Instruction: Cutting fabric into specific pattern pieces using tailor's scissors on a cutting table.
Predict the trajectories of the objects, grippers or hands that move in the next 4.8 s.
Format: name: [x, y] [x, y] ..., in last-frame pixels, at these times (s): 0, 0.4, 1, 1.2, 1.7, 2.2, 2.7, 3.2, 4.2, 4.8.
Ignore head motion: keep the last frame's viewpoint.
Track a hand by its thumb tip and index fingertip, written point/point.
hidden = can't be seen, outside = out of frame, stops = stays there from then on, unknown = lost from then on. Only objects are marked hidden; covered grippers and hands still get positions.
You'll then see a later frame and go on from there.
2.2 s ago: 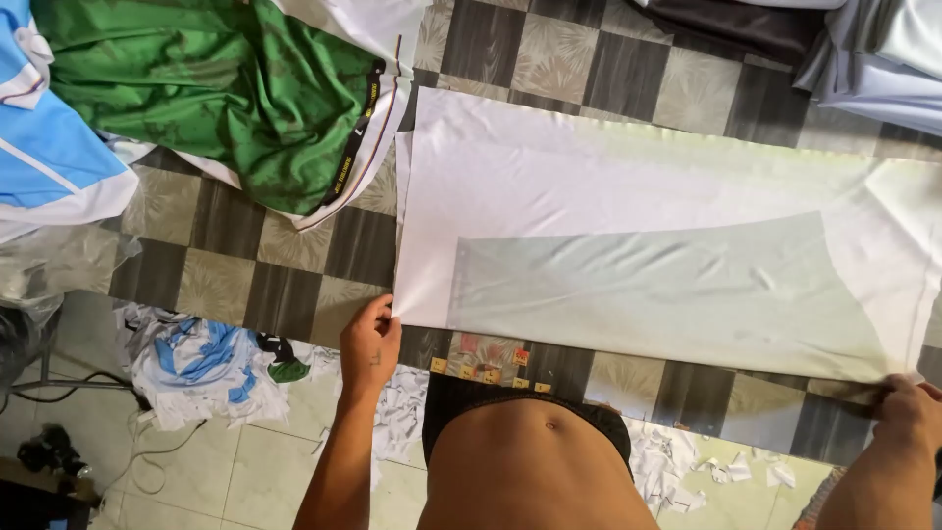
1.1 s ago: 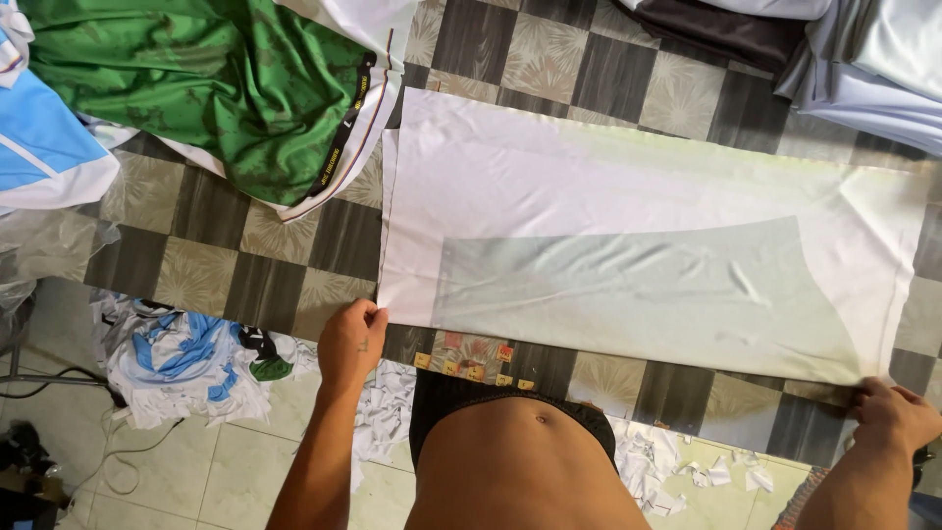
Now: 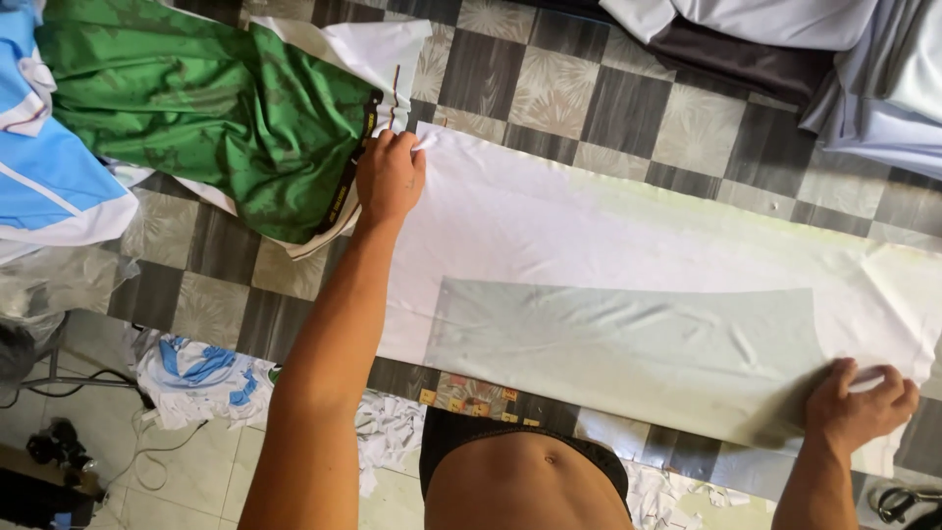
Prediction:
white folded fabric with gray-green sleeve panel: [655, 294] [650, 295] [604, 293] [592, 288] [578, 272] [612, 285] [612, 285] [612, 285] [627, 292] [631, 288]
black tailor's scissors: [916, 502] [916, 502] [916, 502] [916, 502] [916, 502] [939, 477] outside [823, 529] [826, 512] [830, 510]
left hand: [419, 152]/[413, 152] [415, 145]/[414, 151] [464, 268]/[448, 226] [456, 269]/[439, 225] [459, 284]/[436, 237] [701, 407]/[713, 376] [791, 477]/[818, 451] [670, 409]/[665, 381] stops
right hand: [853, 356]/[891, 364] [855, 356]/[891, 363] [806, 340]/[857, 334] [809, 325]/[855, 315] [887, 434]/[927, 443] [866, 493]/[928, 509] outside outside outside outside

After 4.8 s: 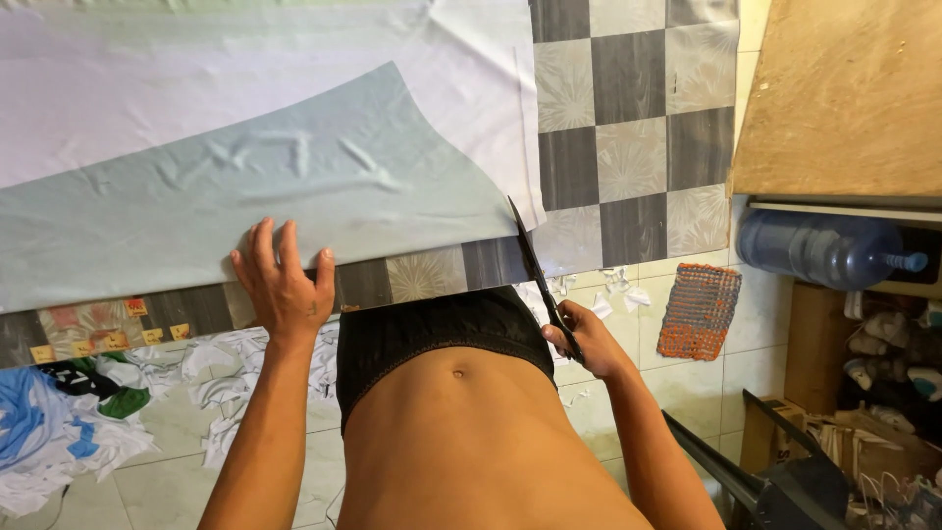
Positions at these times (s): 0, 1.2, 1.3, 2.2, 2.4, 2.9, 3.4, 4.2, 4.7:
black tailor's scissors: [542, 283] [549, 282] [550, 291] [540, 266] [539, 263] [542, 267] [537, 254] [540, 243] [534, 228]
left hand: [325, 250]/[290, 223] [325, 249]/[288, 225] [324, 249]/[288, 225] [324, 248]/[287, 224] [324, 248]/[288, 224] [324, 248]/[285, 225] [353, 248]/[317, 221] [499, 218]/[454, 171] [503, 219]/[456, 175]
right hand: [538, 328]/[551, 329] [559, 328]/[567, 331] [565, 335]/[569, 338] [549, 307]/[553, 315] [546, 303]/[553, 311] [546, 314]/[562, 321] [545, 298]/[558, 305] [546, 285]/[566, 292] [546, 272]/[571, 277]

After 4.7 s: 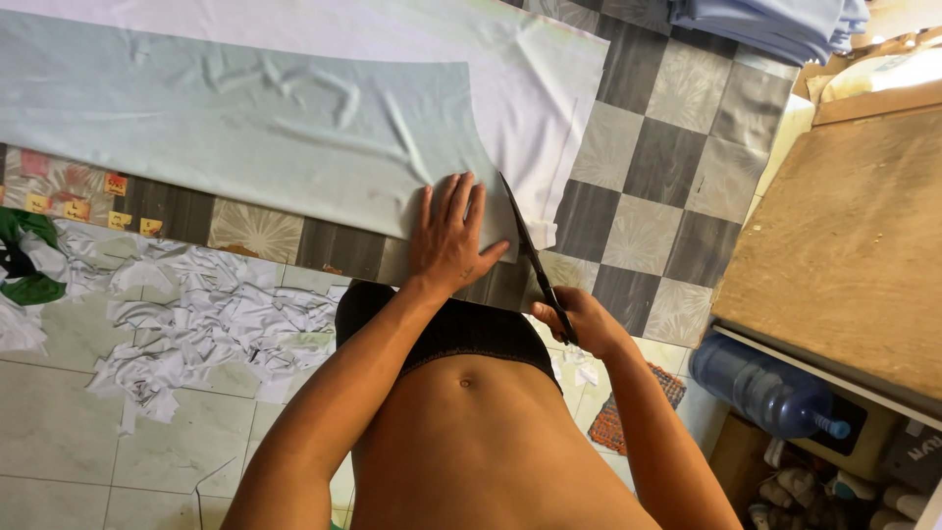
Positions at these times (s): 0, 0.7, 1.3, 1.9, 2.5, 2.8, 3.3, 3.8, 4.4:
white folded fabric with gray-green sleeve panel: [287, 77] [275, 77] [275, 69] [279, 63] [269, 54] [263, 55] [257, 61] [245, 48] [242, 45]
black tailor's scissors: [534, 262] [531, 240] [522, 225] [508, 206] [498, 200] [489, 198] [479, 185] [472, 163] [472, 142]
left hand: [508, 243]/[482, 185] [505, 244]/[481, 186] [506, 245]/[480, 185] [509, 245]/[479, 185] [402, 226]/[380, 181] [290, 211]/[247, 168] [263, 215]/[225, 174] [256, 211]/[223, 174] [257, 207]/[224, 172]
right hand: [530, 307]/[550, 321] [523, 284]/[547, 299] [516, 271]/[543, 286] [494, 243]/[518, 267] [480, 235]/[502, 264] [470, 233]/[488, 258] [458, 211]/[475, 244] [453, 186]/[476, 220] [450, 168]/[471, 203]

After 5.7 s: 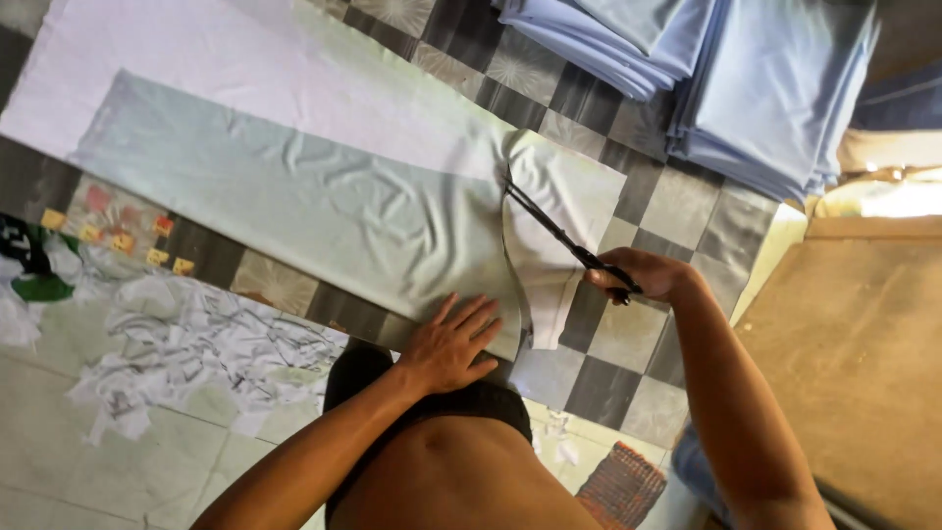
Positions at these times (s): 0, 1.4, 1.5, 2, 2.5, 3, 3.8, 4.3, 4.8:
white folded fabric with gray-green sleeve panel: [321, 155] [355, 165] [359, 166] [367, 165] [363, 162] [361, 164] [350, 162] [343, 162] [336, 161]
black tailor's scissors: [571, 246] [565, 184] [565, 185] [569, 187] [561, 188] [553, 191] [528, 194] [514, 189] [496, 183]
left hand: [496, 364]/[502, 321] [485, 313]/[473, 268] stops
right hand: [581, 274]/[602, 287] [599, 208]/[610, 195] [600, 210]/[610, 197] [602, 213]/[613, 203] [593, 217]/[607, 209] [579, 219]/[600, 210] [554, 227]/[574, 216] [536, 219]/[562, 209] [517, 212]/[543, 203]

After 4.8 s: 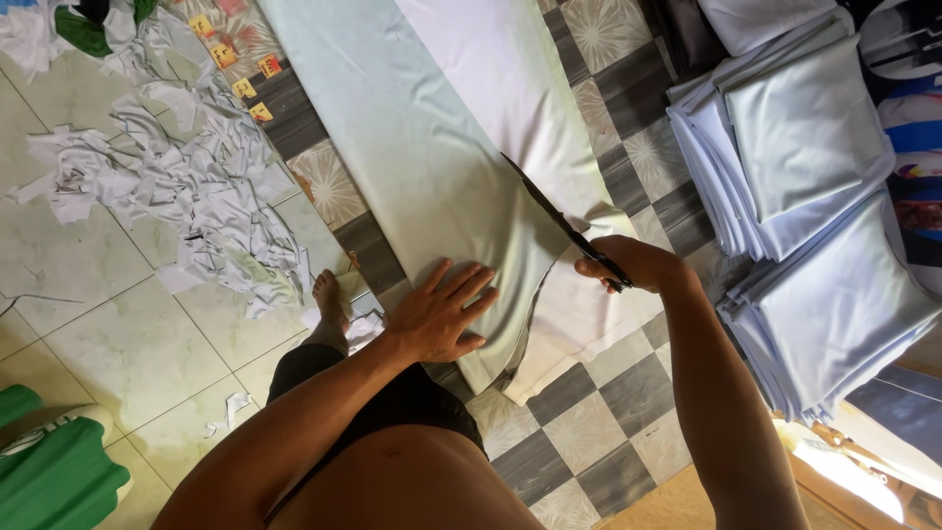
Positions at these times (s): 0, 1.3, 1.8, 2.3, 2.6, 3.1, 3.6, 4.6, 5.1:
white folded fabric with gray-green sleeve panel: [459, 118] [449, 107] [440, 101] [438, 99] [431, 97] [431, 105] [421, 83] [412, 79] [412, 82]
black tailor's scissors: [571, 231] [538, 193] [527, 176] [517, 162] [509, 153] [502, 146] [498, 138] [465, 93] [448, 72]
left hand: [482, 337]/[500, 290] [480, 336]/[494, 290] [478, 336]/[490, 289] [478, 335]/[489, 289] [426, 210]/[421, 162] [311, 81]/[225, 55] stops
right hand: [573, 267]/[596, 274] [539, 231]/[564, 239] [526, 215]/[554, 225] [515, 200]/[544, 211] [508, 189]/[535, 195] [502, 186]/[532, 194] [498, 178]/[527, 188] [461, 128]/[493, 146] [444, 113]/[477, 125]

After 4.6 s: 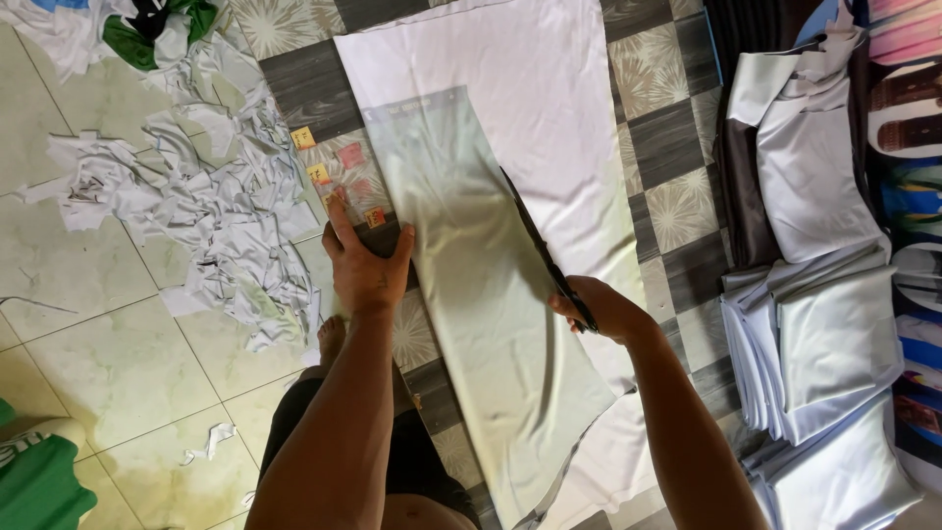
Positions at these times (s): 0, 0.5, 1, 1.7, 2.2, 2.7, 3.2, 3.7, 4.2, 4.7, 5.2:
white folded fabric with gray-green sleeve panel: [508, 250] [507, 254] [509, 251] [505, 251] [506, 254] [505, 251] [508, 250] [503, 269] [522, 250] [513, 230] [513, 223]
black tailor's scissors: [548, 258] [538, 242] [532, 230] [517, 201] [513, 190] [511, 171] [507, 162] [496, 165] [478, 172] [468, 164] [466, 157]
left hand: [414, 234]/[333, 200] [411, 235]/[331, 202] [412, 234]/[334, 201] [411, 235]/[332, 201] [411, 235]/[333, 201] [410, 235]/[334, 201] [410, 236]/[334, 202] [412, 235]/[335, 202] [368, 152]/[340, 95] [361, 121]/[348, 61] [357, 118]/[343, 53]
right hand: [542, 297]/[564, 308] [531, 284]/[556, 292] [522, 272]/[548, 286] [510, 242]/[537, 257] [502, 229]/[530, 249] [506, 210]/[533, 228] [501, 201]/[530, 221] [488, 193]/[502, 224] [461, 199]/[470, 233] [452, 194]/[460, 229] [445, 190]/[463, 224]

